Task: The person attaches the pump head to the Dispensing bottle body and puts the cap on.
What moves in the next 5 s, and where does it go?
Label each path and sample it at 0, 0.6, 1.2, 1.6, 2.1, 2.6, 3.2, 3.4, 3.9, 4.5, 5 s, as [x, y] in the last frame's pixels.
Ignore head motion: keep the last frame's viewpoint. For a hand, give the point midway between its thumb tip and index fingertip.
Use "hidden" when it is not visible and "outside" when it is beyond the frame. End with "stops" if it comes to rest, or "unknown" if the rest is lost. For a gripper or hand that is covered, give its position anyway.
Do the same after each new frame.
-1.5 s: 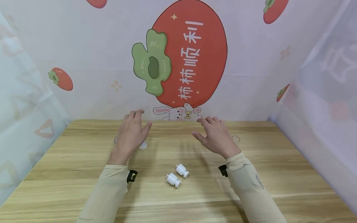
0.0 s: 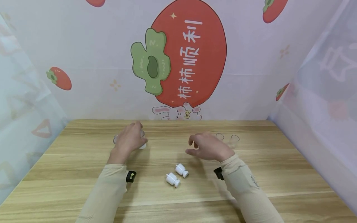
clear bottle body: [142, 139] [142, 139] [142, 133] [142, 131] [147, 126] [150, 125] [157, 130] [159, 131] [162, 134] [164, 138] [166, 141]
white pump head: [182, 170] [182, 170] [182, 170] [182, 170] [182, 170] [182, 170] [182, 167] [183, 162] [185, 153] [189, 143] [191, 138]
left hand: [140, 133] [137, 136] [138, 132] [139, 129] [146, 125] [149, 124] [155, 130] [157, 132] [159, 135] [161, 140] [163, 142]
right hand: [186, 151] [179, 161] [178, 165] [178, 167] [178, 171] [178, 173] [179, 171] [180, 166] [181, 158] [184, 146] [186, 141]

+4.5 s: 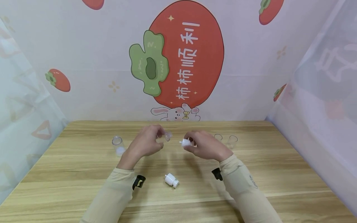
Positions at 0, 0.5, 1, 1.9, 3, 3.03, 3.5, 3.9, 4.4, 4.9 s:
clear bottle body: [162, 138] [164, 141] [166, 142] [169, 143] stops
white pump head: [187, 143] [189, 139] [189, 136] [186, 137] stops
left hand: [160, 141] [162, 143] [164, 144] [168, 146] [170, 147] [170, 147] [171, 146] stops
right hand: [182, 147] [184, 142] [184, 140] [181, 141] [179, 141] [179, 141] [180, 140] [179, 139] [179, 140] [178, 136]

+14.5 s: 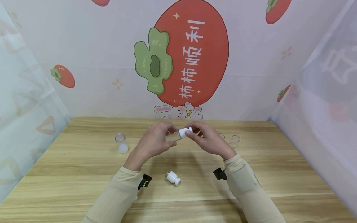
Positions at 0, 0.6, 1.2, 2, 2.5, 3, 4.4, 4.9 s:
right hand: [182, 133] [183, 130] [183, 132] [182, 133] [182, 133] [186, 129] [213, 131] [214, 135]

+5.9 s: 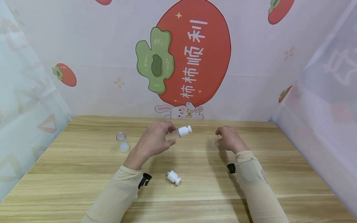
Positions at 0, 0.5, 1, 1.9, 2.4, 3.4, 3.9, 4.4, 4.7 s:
clear plastic cap: [219, 139] [219, 139] [219, 131] [213, 126] [206, 125] [199, 127] [196, 128] [195, 129] [192, 131]
right hand: [215, 138] [215, 137] [214, 131] [210, 126] [207, 123] [199, 124] [197, 126] [195, 127] [193, 128]

